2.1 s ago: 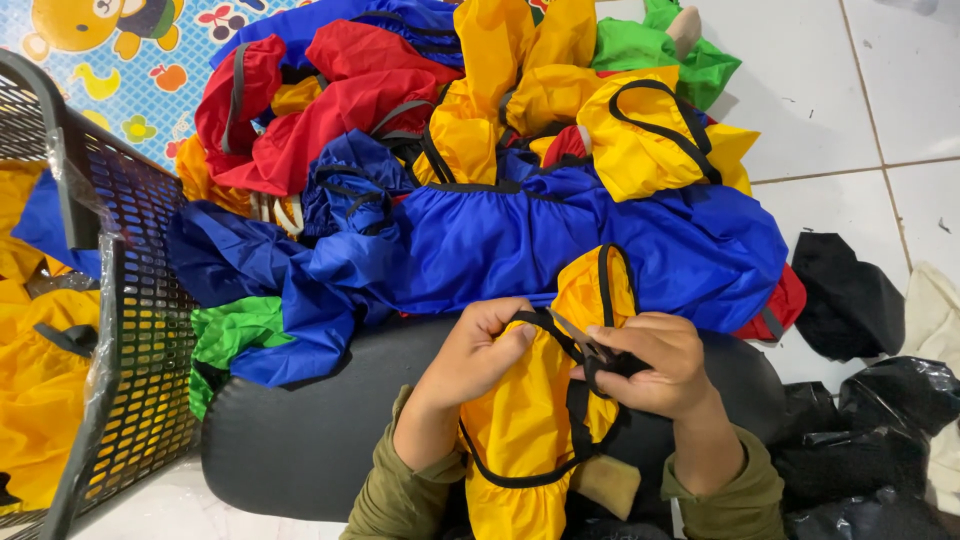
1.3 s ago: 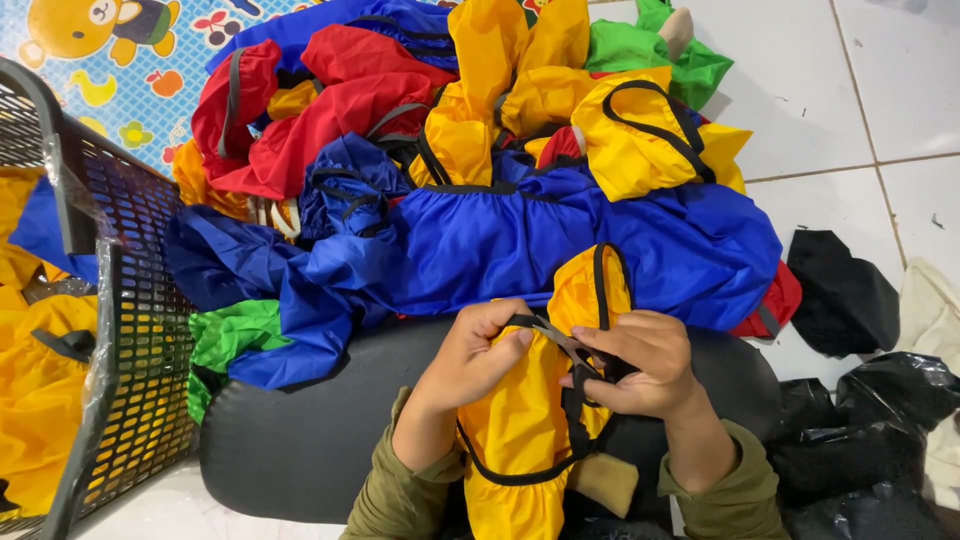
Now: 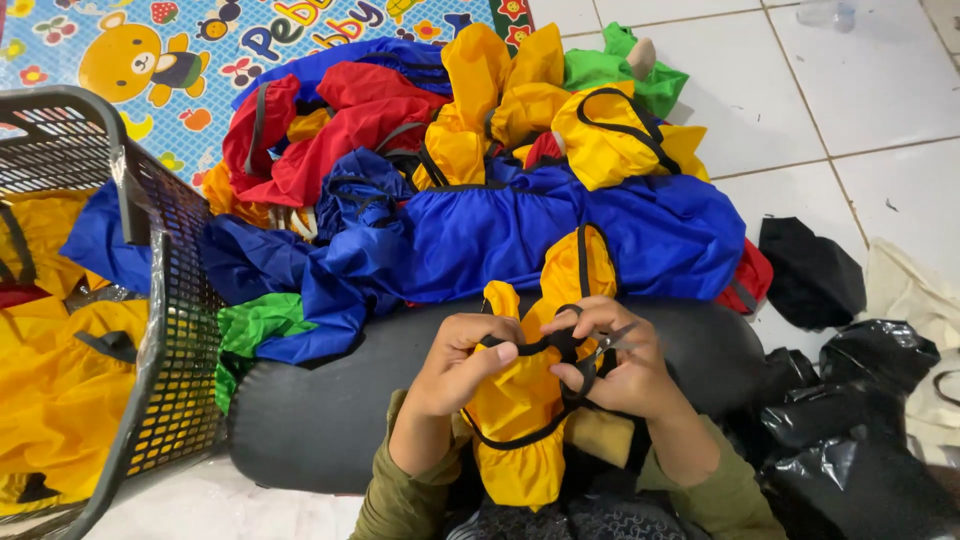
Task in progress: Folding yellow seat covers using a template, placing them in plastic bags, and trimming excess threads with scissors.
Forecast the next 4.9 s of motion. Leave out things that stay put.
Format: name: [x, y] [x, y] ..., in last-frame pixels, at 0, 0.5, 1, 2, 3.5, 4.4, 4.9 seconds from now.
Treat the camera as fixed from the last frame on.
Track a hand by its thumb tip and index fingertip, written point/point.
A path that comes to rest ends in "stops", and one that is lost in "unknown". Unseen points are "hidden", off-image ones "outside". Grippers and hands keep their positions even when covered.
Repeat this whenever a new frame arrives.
yellow seat cover with black trim: [525, 393] [544, 473] outside outside outside outside outside
black-handled scissors: [597, 349] [648, 426] outside outside outside outside outside
left hand: [515, 342]/[507, 371] outside/[510, 396] outside outside outside outside outside
right hand: [553, 364]/[579, 337] [595, 443]/[617, 412] outside/[679, 520] outside outside outside outside

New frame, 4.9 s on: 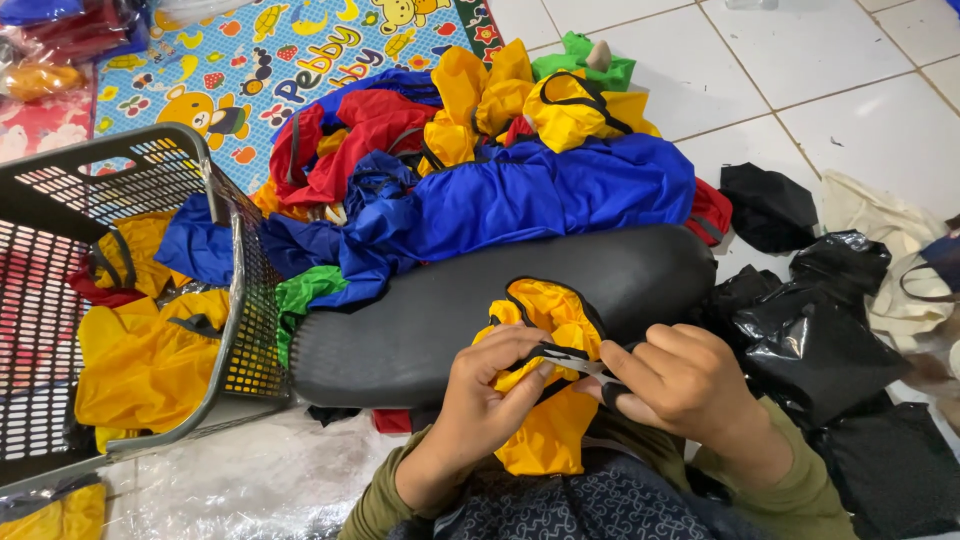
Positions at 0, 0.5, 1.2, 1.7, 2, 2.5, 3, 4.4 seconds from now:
yellow seat cover with black trim: [543, 372] [546, 372] [550, 371] [546, 368] [547, 369] [546, 372] [546, 372] [511, 381]
black-handled scissors: [594, 370] [595, 370] [607, 366] [593, 375] [596, 370] [592, 373] [593, 379] [580, 340]
left hand: [546, 372]/[557, 356] [546, 372]/[560, 356] [548, 379]/[565, 365] [547, 384]/[567, 369] [547, 380]/[565, 365] [545, 379]/[562, 365] [542, 378]/[559, 364] [439, 352]/[466, 346]
right hand: [591, 371]/[607, 344] [592, 375]/[603, 347] [585, 398]/[609, 350] [573, 396]/[597, 348] [587, 375]/[596, 349] [573, 389]/[600, 350] [572, 405]/[592, 361] [546, 367]/[543, 326]

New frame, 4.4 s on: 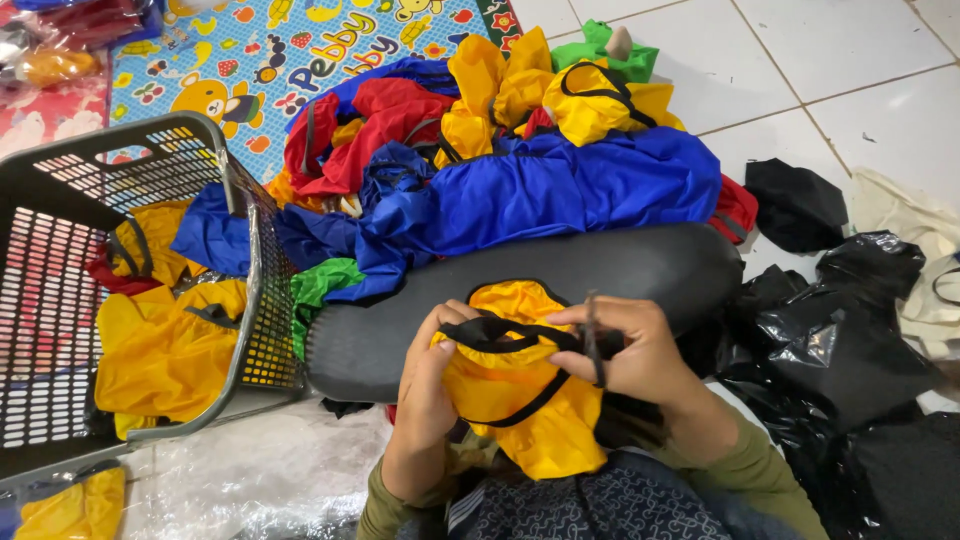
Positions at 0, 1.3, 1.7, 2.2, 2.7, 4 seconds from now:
yellow seat cover with black trim: [522, 378] [539, 373] [544, 391] [517, 376] [487, 395] [588, 257]
black-handled scissors: [593, 337] [617, 324] [606, 346] [620, 282] [516, 309] [725, 306]
left hand: [450, 349]/[477, 343] [481, 369]/[498, 377] [552, 373]/[543, 353] [520, 416]/[518, 404] [498, 505]/[470, 496] [425, 330]/[413, 316]
right hand: [557, 364]/[555, 322] [587, 329]/[594, 297] [566, 375]/[564, 338] [578, 327]/[579, 280] [525, 309]/[511, 298] [657, 277]/[701, 247]

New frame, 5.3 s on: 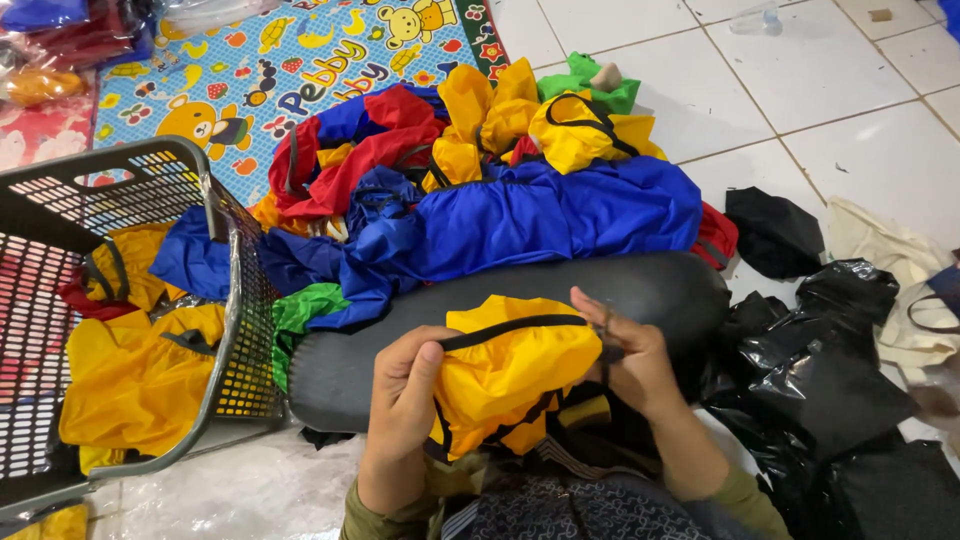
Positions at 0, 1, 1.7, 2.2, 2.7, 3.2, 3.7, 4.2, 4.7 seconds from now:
yellow seat cover with black trim: [510, 369] [537, 377] [516, 376] [522, 383] [517, 377] [514, 385] [523, 386] stops
black-handled scissors: [606, 337] [582, 351] [577, 357] [603, 369] [581, 393] [602, 389] [591, 392] [611, 387] [577, 397]
left hand: [438, 347]/[465, 343] [533, 407]/[524, 349] [467, 385]/[475, 372] [458, 387]/[471, 374] [518, 393]/[521, 368] [529, 395]/[526, 377] [534, 392]/[537, 385] [534, 387]/[541, 367] [530, 390]/[539, 366]
right hand: [571, 372]/[578, 307] [542, 389]/[533, 355] [570, 372]/[562, 332] [571, 368]/[571, 345] [544, 393]/[560, 358] [553, 412]/[551, 365] [550, 393]/[559, 349] [565, 412]/[574, 347] [573, 443]/[569, 388]

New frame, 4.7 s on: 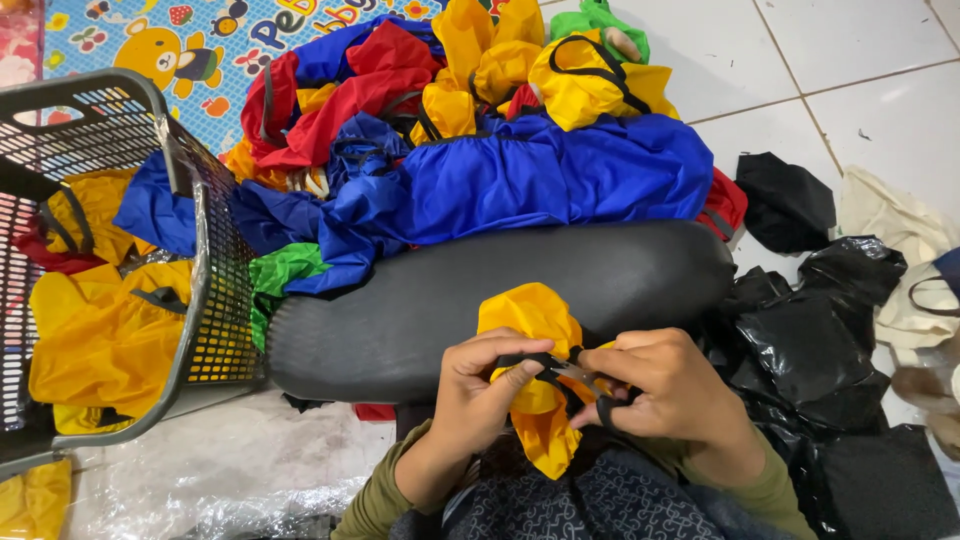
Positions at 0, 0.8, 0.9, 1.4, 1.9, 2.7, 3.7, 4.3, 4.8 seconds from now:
left hand: [540, 372]/[551, 348] [542, 370]/[551, 349] [542, 370]/[554, 351] [533, 374]/[545, 352] [541, 373]/[547, 349] [543, 374]/[553, 349] [548, 372]/[559, 352] [545, 371]/[544, 356] [540, 374]/[532, 360]
right hand: [581, 426]/[581, 370] [576, 417]/[580, 358] [580, 415]/[577, 358] [587, 427]/[587, 365] [588, 409]/[590, 357] [583, 423]/[591, 362] [578, 407]/[581, 366] [582, 430]/[592, 371] [596, 395]/[590, 353]

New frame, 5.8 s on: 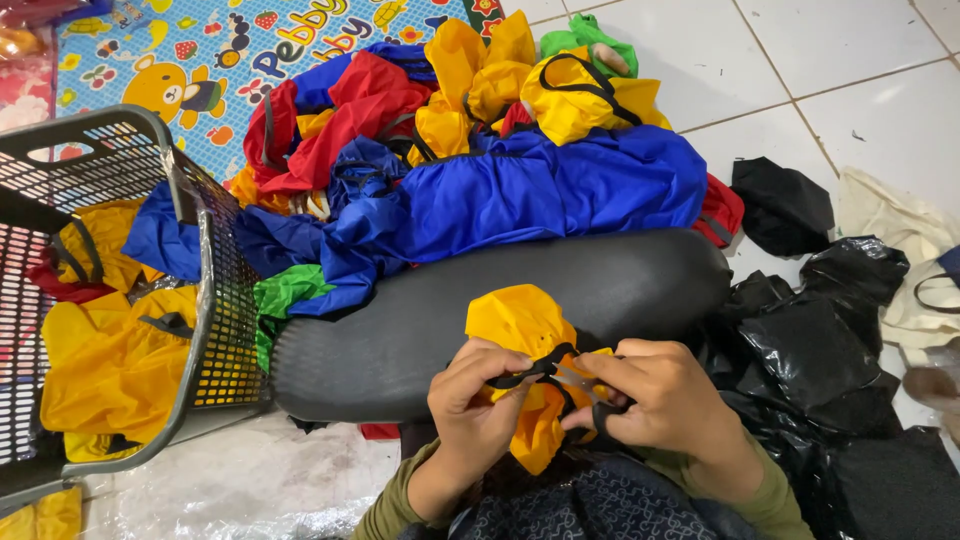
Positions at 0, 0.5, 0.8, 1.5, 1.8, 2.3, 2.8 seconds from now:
left hand: [534, 380]/[527, 366] [537, 383]/[530, 369] [526, 391]/[533, 375] [533, 382]/[537, 378] [530, 377]/[535, 373] [538, 381]/[524, 386] [529, 385]/[516, 382]
right hand: [567, 420]/[575, 362] [576, 417]/[574, 370] [569, 441]/[578, 368] [572, 428]/[589, 392] [581, 414]/[587, 381] [572, 445]/[582, 383] [571, 418]/[587, 375]

